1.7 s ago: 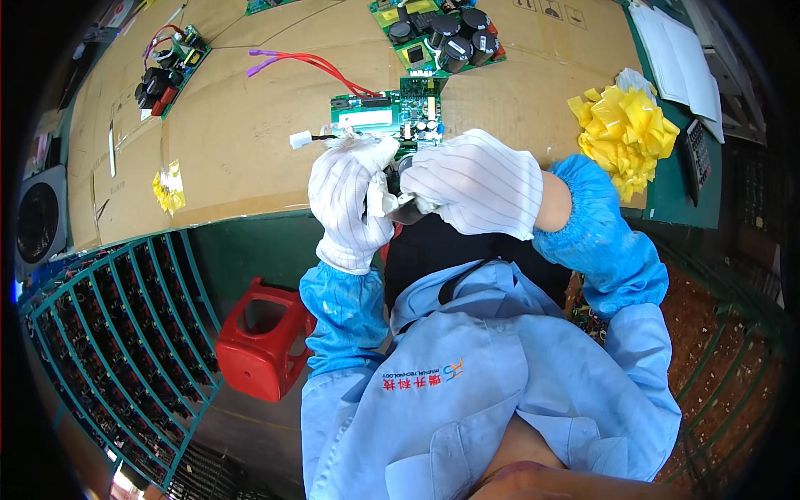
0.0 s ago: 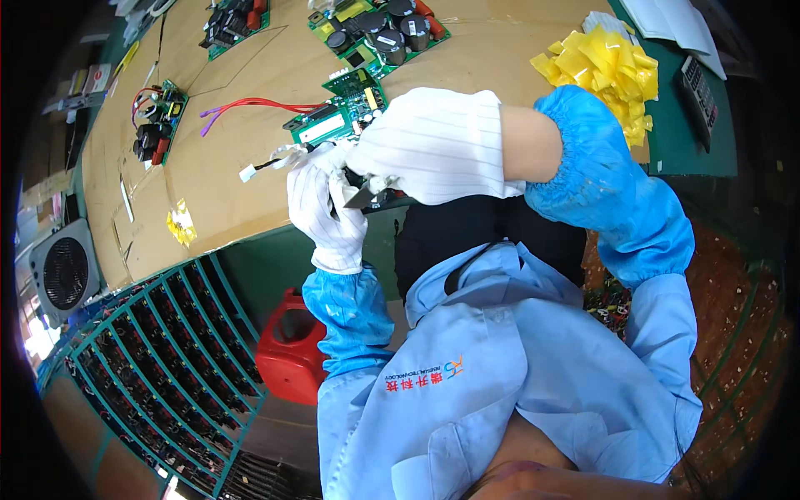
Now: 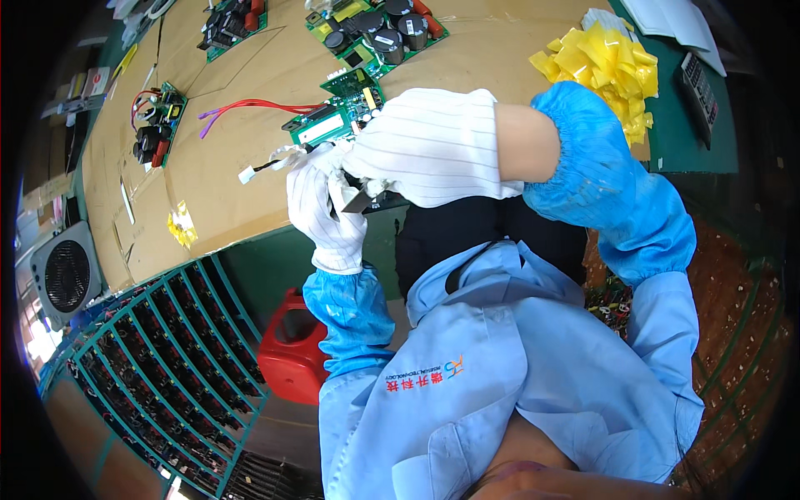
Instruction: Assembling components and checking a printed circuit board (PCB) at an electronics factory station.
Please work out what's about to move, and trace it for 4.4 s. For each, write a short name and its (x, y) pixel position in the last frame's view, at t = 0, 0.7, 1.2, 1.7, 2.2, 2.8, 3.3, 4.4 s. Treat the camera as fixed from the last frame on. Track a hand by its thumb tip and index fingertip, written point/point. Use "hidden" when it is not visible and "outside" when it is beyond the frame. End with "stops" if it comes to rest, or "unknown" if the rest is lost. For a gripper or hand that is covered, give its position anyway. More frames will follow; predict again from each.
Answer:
metal tweezers: hidden hidden hidden (450, 147) (406, 171) (433, 149) (418, 149) (670, 119)
small flat metal blade: (358, 200) (405, 199) (442, 217) (458, 163) (405, 188) (445, 162) (421, 161) (729, 159)
left hand: (345, 173)/(341, 152) (344, 170)/(347, 145) (346, 173)/(350, 145) (358, 173)/(354, 148) (359, 174)/(354, 147) (357, 176)/(355, 147) (357, 175)/(355, 146) (432, 205)/(371, 136)
right hand: (392, 174)/(378, 162) (426, 179)/(384, 170) (433, 196)/(394, 179) (453, 163)/(416, 142) (425, 171)/(394, 160) (437, 166)/(411, 146) (423, 170)/(400, 150) (698, 118)/(694, 110)

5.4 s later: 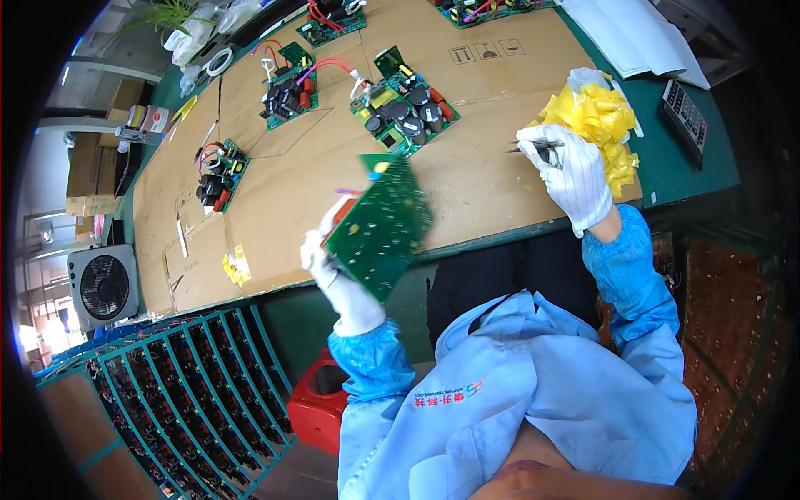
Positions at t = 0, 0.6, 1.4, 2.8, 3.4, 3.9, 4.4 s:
green circuit board with red wires: (379, 229) (397, 224) (422, 216) stops
metal tweezers: (535, 146) (486, 150) stops
small flat metal blade: (549, 156) (502, 179) (406, 217) (470, 195) (486, 229) (487, 236) (484, 238)
left hand: (312, 238)/(325, 216) (315, 232)/(339, 209) (358, 228)/(391, 201) (359, 229)/(384, 198) stops
right hand: (533, 153)/(526, 138) (516, 166)/(490, 133) (413, 226)/(399, 200) (473, 205)/(461, 186) (490, 239)/(479, 221) (488, 246)/(478, 225) (486, 251)/(476, 226)

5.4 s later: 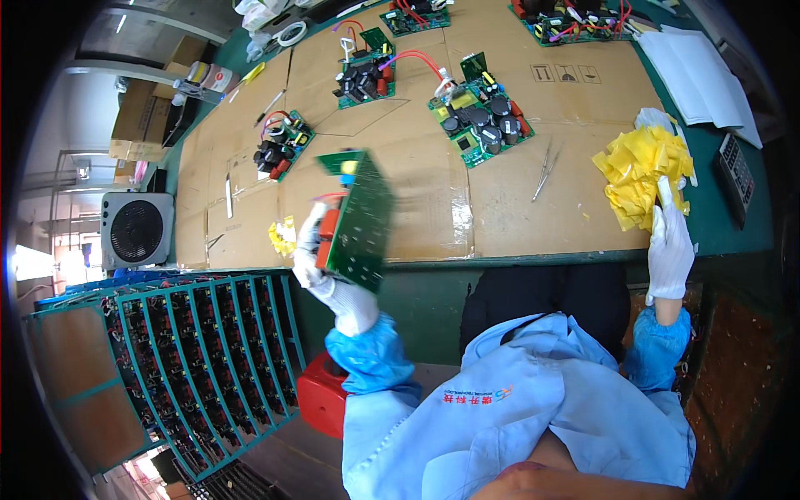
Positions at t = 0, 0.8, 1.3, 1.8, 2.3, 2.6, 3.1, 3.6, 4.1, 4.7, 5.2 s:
green circuit board with red wires: (355, 221) (301, 213) stops
green circuit board with red wires: (481, 119) (476, 104) (424, 143) (440, 202) (442, 202) (446, 203) (442, 205) (445, 205) (450, 203) (449, 201) (443, 200)
small flat metal blade: hidden (620, 216) (578, 231) (499, 226) (494, 211) (490, 201) (484, 185) (457, 199) (427, 215) (531, 218) (610, 224)
left hand: (310, 239)/(321, 204) (512, 128)/(500, 90) (358, 134)/(377, 120) (374, 216)/(400, 187) (371, 217)/(398, 186) (374, 219)/(401, 187) (374, 222)/(401, 190) (381, 221)/(403, 192) (390, 220)/(408, 195) (389, 212)/(405, 188) (374, 212)/(407, 180)
right hand: (661, 209)/(661, 183) (614, 225)/(632, 191) (574, 243)/(588, 207) (502, 238)/(495, 215) (500, 241)/(491, 218) (506, 227)/(501, 205) (485, 194)/(481, 175) (490, 186)/(482, 172) (429, 230)/(421, 210) (491, 189)/(476, 168) (597, 223)/(611, 173)

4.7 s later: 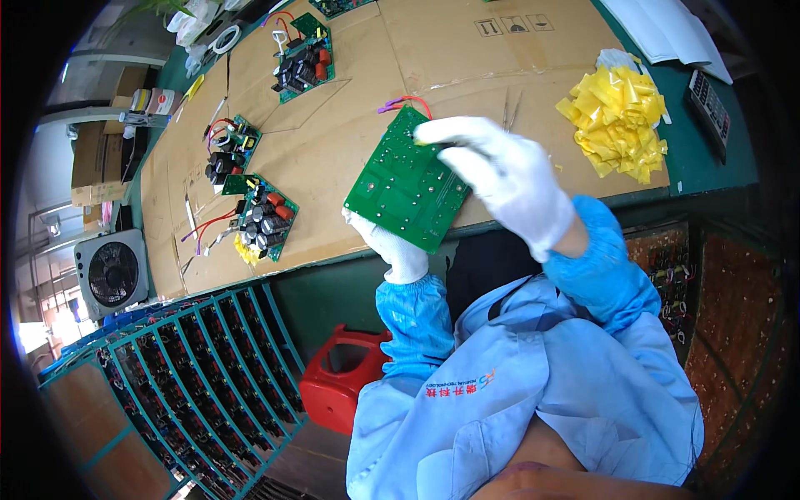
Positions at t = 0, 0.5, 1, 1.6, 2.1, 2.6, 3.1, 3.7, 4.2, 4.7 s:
green circuit board with red wires: (411, 179) (405, 179) (443, 173) (466, 165) (462, 167) (463, 162) (459, 165) stops
metal tweezers: (510, 112) (510, 112) (524, 116) (539, 121) (535, 116) (568, 156) (534, 173) (527, 159) (503, 184) (501, 174)
small flat metal blade: (500, 183) (586, 177) (510, 156) hidden hidden (574, 167) (542, 195) (534, 176) (507, 201) (478, 178)
left hand: (351, 202)/(363, 174) (331, 206)/(361, 165) (477, 208)/(471, 168) (433, 197)/(433, 170) (425, 205)/(424, 177) (504, 199)/(482, 142) (486, 220)/(480, 161) (487, 220)/(481, 161) (484, 217)/(479, 159) (481, 215)/(471, 173)
right hand: (450, 159)/(430, 139) (572, 178)/(580, 123) (528, 152)/(518, 133) (538, 128)/(534, 117) (533, 128)/(529, 110) (554, 166)/(547, 147) (527, 193)/(508, 174) (528, 181)/(514, 166) (520, 191)/(497, 165) (503, 180)/(483, 152)

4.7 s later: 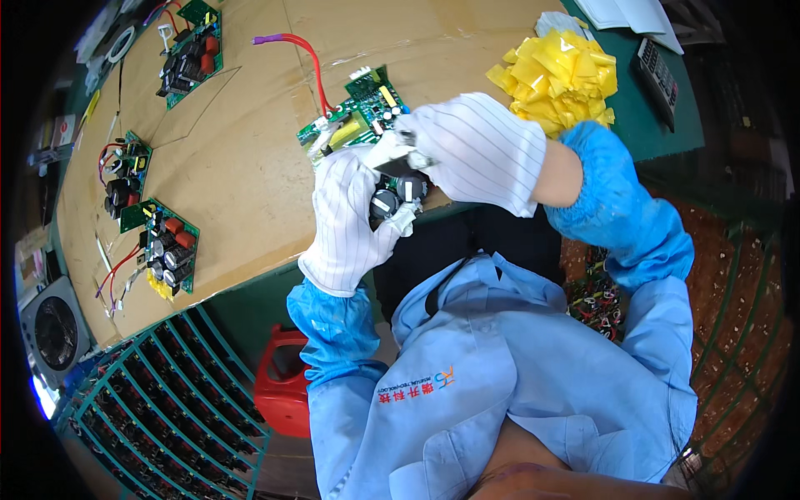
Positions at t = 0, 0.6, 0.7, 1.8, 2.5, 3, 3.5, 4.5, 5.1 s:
green circuit board with red wires: (368, 150) (370, 149) (370, 149) (368, 151) (369, 153) (370, 153) (373, 151) (403, 181) (419, 164)
metal tweezers: (425, 162) (419, 146) (420, 145) (425, 144) (428, 148) (463, 104) (629, 107) (472, 77) (472, 77)
small flat metal blade: (396, 166) (417, 160) (418, 161) (423, 161) (429, 169) (477, 121) (647, 133) (516, 151) (480, 167)
left hand: (403, 206)/(387, 161) (406, 206)/(392, 141) (406, 206)/(392, 141) (407, 213)/(393, 148) (405, 223)/(398, 154) (407, 219)/(397, 148) (402, 210)/(393, 144) (476, 235)/(464, 183) (405, 258)/(412, 231)
right hand: (426, 165)/(400, 134) (437, 169)/(409, 131) (434, 169)/(410, 131) (442, 174)/(424, 143) (451, 168)/(421, 143) (437, 150)/(418, 136) (608, 95)/(611, 87) (505, 151)/(498, 112) (482, 173)/(481, 146)

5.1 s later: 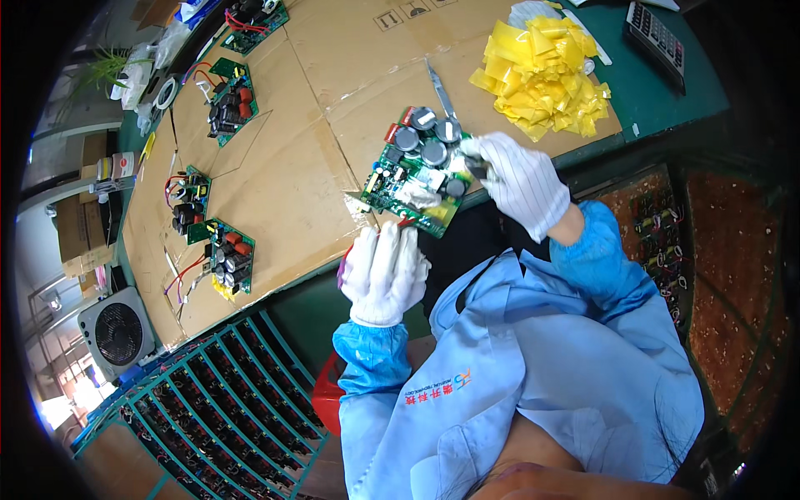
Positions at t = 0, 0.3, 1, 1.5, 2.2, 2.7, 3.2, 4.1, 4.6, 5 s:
green circuit board with red wires: (418, 171) (417, 159) (418, 158) (429, 154) (407, 158) (404, 156) (407, 157) stops
small flat metal blade: (478, 166) (475, 151) (455, 159) hidden hidden hidden (531, 86) (445, 192) (437, 193) hidden
left hand: (416, 254)/(414, 228) (436, 221)/(425, 183) (432, 222)/(429, 180) (425, 217)/(442, 192) (446, 208)/(438, 185) (443, 209)/(434, 191) (439, 210)/(433, 195) (438, 220)/(423, 201) (444, 223)/(433, 202) (443, 221)/(436, 204)
right hand: (483, 171)/(472, 146) (450, 172)/(453, 117) (443, 168)/(439, 105) (492, 203)/(493, 168) (476, 211)/(459, 181) (480, 196)/(450, 173) (530, 107)/(511, 79) (470, 176)/(430, 174) (464, 186)/(430, 184) (480, 177)/(469, 160)

